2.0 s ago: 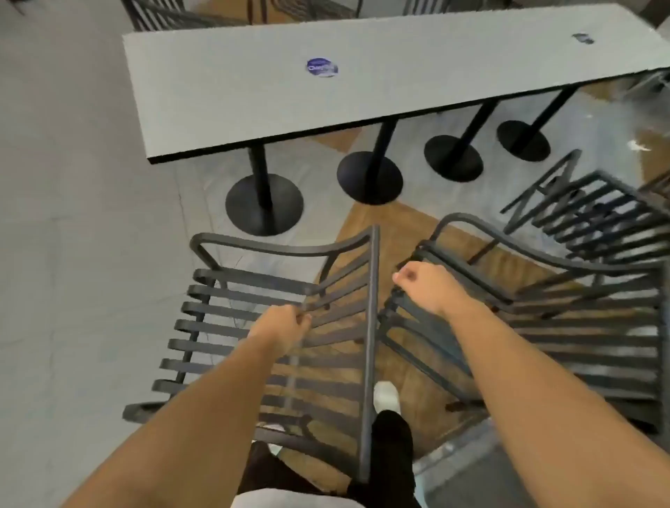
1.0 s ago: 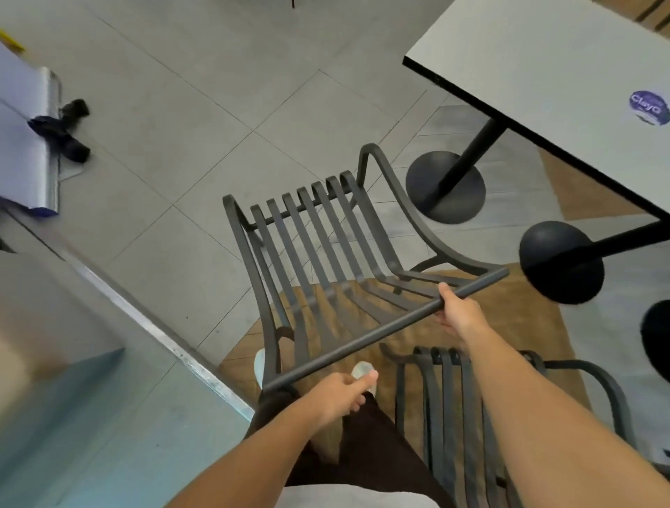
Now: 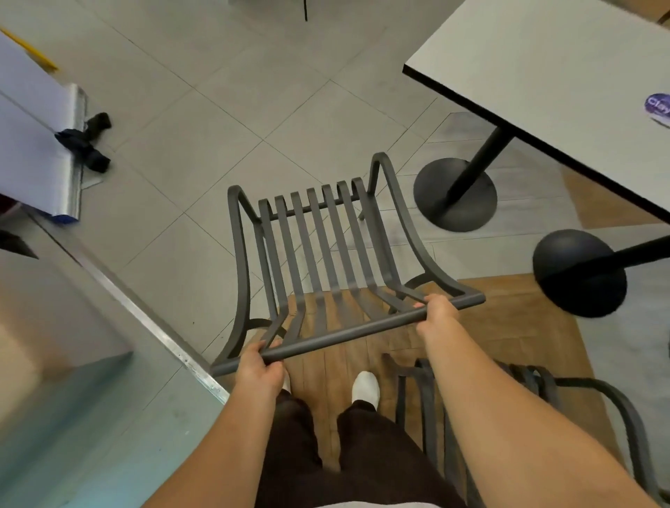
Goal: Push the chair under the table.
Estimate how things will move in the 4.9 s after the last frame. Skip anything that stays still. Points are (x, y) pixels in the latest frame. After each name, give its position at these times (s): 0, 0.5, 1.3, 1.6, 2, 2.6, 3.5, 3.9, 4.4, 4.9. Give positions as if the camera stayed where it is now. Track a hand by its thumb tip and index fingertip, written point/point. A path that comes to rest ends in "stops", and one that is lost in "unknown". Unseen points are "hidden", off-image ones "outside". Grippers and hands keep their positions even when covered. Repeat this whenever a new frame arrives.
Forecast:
dark gray slatted armchair: (330, 278) (327, 263) (351, 263) (351, 265) (356, 263) (383, 226) (402, 204) (404, 206) (415, 180) (415, 180)
left hand: (268, 340)/(266, 343) (237, 289)/(238, 291) (248, 241)/(221, 245) (269, 269)/(268, 235) (258, 248)/(266, 249) (314, 195)/(318, 199) (354, 125)/(355, 131) (385, 136)/(390, 130) (480, 196)/(474, 194) (502, 443)/(496, 421)
right hand: (421, 302)/(425, 304) (386, 317)/(390, 325) (359, 321)/(358, 339) (307, 324)/(356, 314) (349, 324)/(347, 318) (411, 249)/(407, 249) (439, 178)/(434, 177) (413, 169)/(433, 177) (501, 223)/(506, 249) outside

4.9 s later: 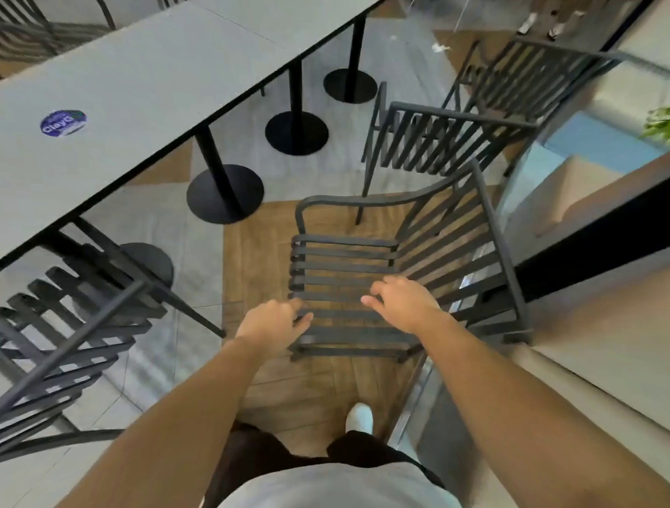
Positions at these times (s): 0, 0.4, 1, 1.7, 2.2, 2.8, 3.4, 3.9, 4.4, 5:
dark gray slatted armchair: (393, 274) (393, 274) (393, 274) (393, 274) (393, 274) (393, 274) (392, 278) (367, 280) (337, 280) (327, 273)
left hand: (310, 310)/(301, 308) (401, 298)/(391, 295) (427, 262)/(416, 265) (427, 270)/(414, 277) (406, 260)/(394, 267) (405, 248)/(396, 256) (425, 268)/(415, 275) (386, 281)/(378, 290) (359, 286)/(353, 298) (384, 263)/(378, 279)
right hand: (364, 294)/(375, 294) (456, 283)/(461, 288) (488, 243)/(488, 247) (498, 229)/(497, 234) (491, 222)/(491, 225) (501, 220)/(509, 224) (488, 215)/(487, 229) (451, 218)/(450, 232) (405, 230)/(406, 249) (405, 210)/(411, 188)

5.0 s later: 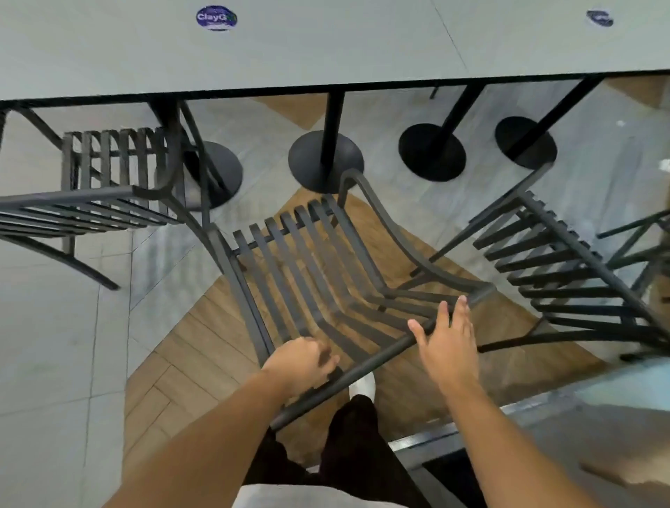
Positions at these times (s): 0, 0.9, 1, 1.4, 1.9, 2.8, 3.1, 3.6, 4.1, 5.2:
dark gray slatted armchair: (330, 299) (323, 283) (318, 277) (312, 228) (300, 193) (288, 163) (291, 158) (295, 154) (305, 136) (437, 123)
dark gray slatted armchair: (560, 267) (560, 267) (560, 267) (560, 267) (560, 267) (560, 267) (560, 267) (560, 267) (560, 267) (638, 208)
left hand: (337, 355)/(322, 362) (309, 357)/(313, 350) (296, 346)/(301, 341) (278, 279)/(283, 278) (250, 221)/(259, 217) (253, 189)/(260, 187) (253, 182)/(260, 182) (269, 178)/(268, 175) (330, 136)/(318, 140) (611, 219)/(595, 217)
right hand: (413, 320)/(446, 301) (386, 327)/(394, 311) (379, 319)/(386, 306) (367, 255)/(370, 254) (341, 207)/(341, 209) (331, 169)/(333, 172) (332, 164)/(334, 167) (333, 167)/(334, 161) (346, 142)/(355, 148) (646, 248)/(641, 259)

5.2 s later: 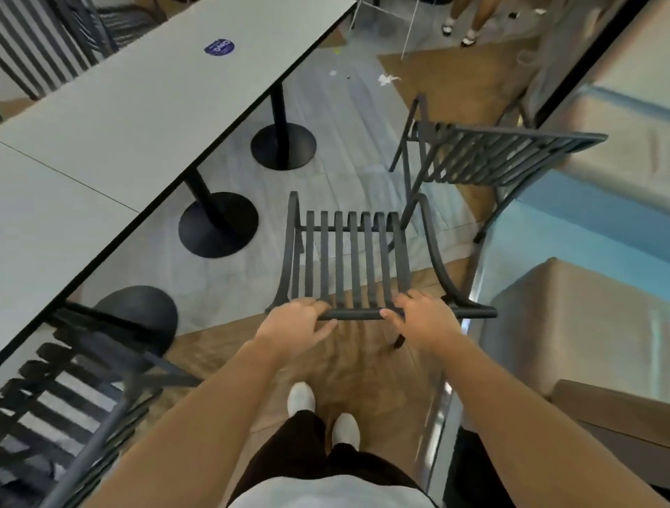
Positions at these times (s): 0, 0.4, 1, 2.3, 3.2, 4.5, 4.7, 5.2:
dark gray slatted armchair: (351, 272) (361, 268) (361, 277) (323, 266) (257, 244) (230, 226) (234, 225) (352, 143)
left hand: (336, 318)/(330, 308) (349, 310)/(343, 296) (323, 320)/(330, 309) (337, 327)/(330, 309) (264, 294)/(261, 282) (240, 269)/(232, 263) (246, 269)/(239, 265) (279, 188)/(270, 199)
right hand: (384, 308)/(394, 302) (400, 314)/(410, 301) (414, 315)/(411, 312) (395, 251)/(386, 257) (313, 218)/(307, 224) (280, 209)/(267, 200) (281, 203)/(271, 195) (298, 151)/(306, 158)

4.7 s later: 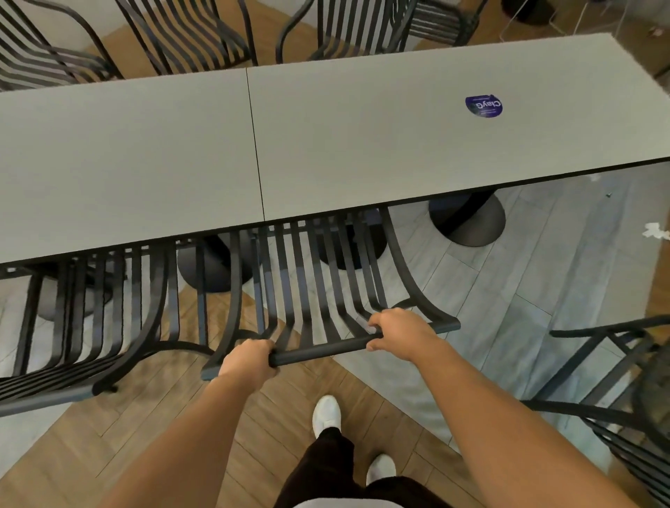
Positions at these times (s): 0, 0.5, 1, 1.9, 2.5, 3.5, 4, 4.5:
dark gray slatted armchair: (319, 299) (562, 359) stops
dark gray slatted armchair: (633, 398) (633, 398) (633, 398) (633, 398) outside outside outside outside
left hand: (276, 368)/(277, 353) (372, 339)/(359, 329) (592, 391)/(568, 381) outside outside outside outside outside/(660, 457)
right hand: (366, 344)/(369, 319) (433, 322)/(437, 329) outside outside outside outside outside outside

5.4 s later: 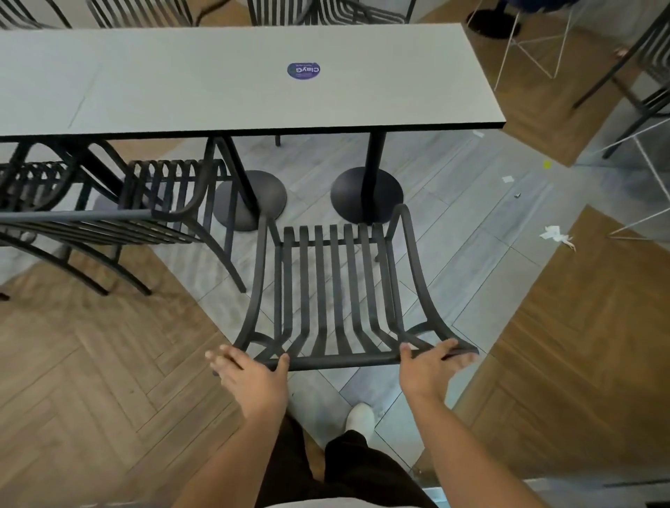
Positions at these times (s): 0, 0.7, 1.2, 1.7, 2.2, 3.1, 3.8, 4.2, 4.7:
dark gray slatted armchair: (335, 304) (338, 295) (324, 249) (321, 218) (323, 216) (312, 215) stops
left hand: (287, 351)/(227, 349) (282, 343)/(294, 331) (262, 269)/(273, 262) (263, 219)/(273, 219) (273, 216)/(276, 213) (381, 186)/(369, 193) (491, 103)/(476, 115) (499, 55)/(485, 67) (518, 13)/(505, 27)
right hand: (405, 343)/(455, 342) (405, 335)/(394, 335) (372, 269)/(365, 269) (363, 219)/(357, 220) (351, 218)/(354, 214) (415, 180)/(420, 190) (534, 105)/(535, 115) (546, 55)/(551, 63) (555, 7)/(557, 16)

